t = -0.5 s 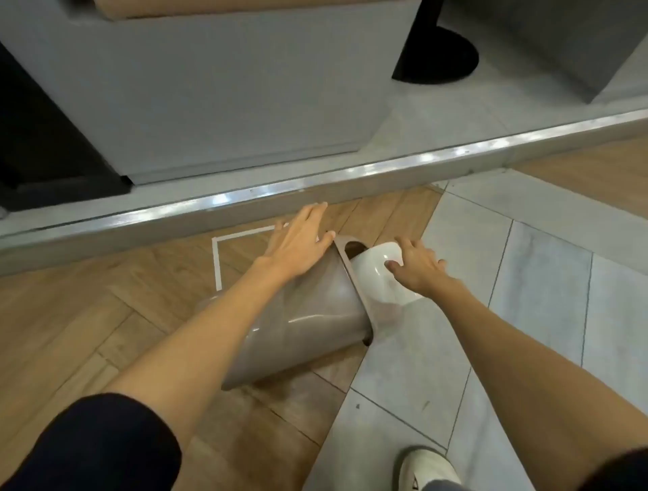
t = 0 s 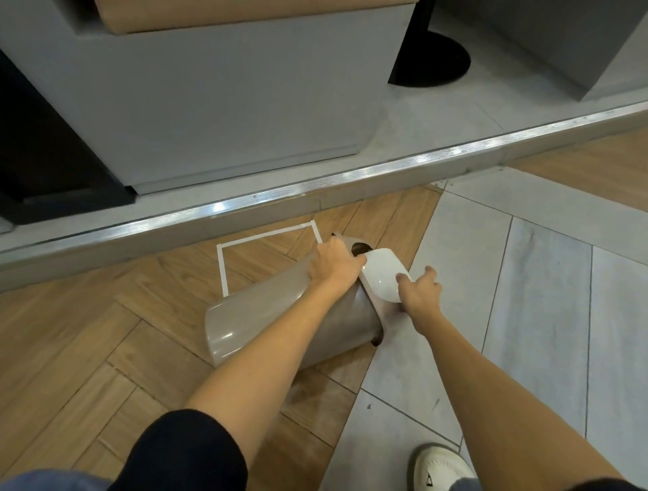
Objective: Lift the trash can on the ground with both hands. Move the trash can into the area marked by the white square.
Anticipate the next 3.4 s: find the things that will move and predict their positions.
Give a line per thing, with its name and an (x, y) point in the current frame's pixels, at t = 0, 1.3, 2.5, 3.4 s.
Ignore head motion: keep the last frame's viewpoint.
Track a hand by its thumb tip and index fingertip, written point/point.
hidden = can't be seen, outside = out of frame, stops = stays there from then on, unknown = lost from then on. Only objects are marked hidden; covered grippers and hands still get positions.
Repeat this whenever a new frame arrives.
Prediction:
beige trash can with white swing lid: (309, 304) (291, 276) (258, 285) (251, 217)
left hand: (362, 254)/(346, 258) (236, 263)/(229, 268) (178, 267)/(200, 269) (193, 227)/(210, 224)
right hand: (402, 276)/(428, 269) (389, 262)/(365, 253) (328, 202)/(308, 226) (280, 143)/(286, 171)

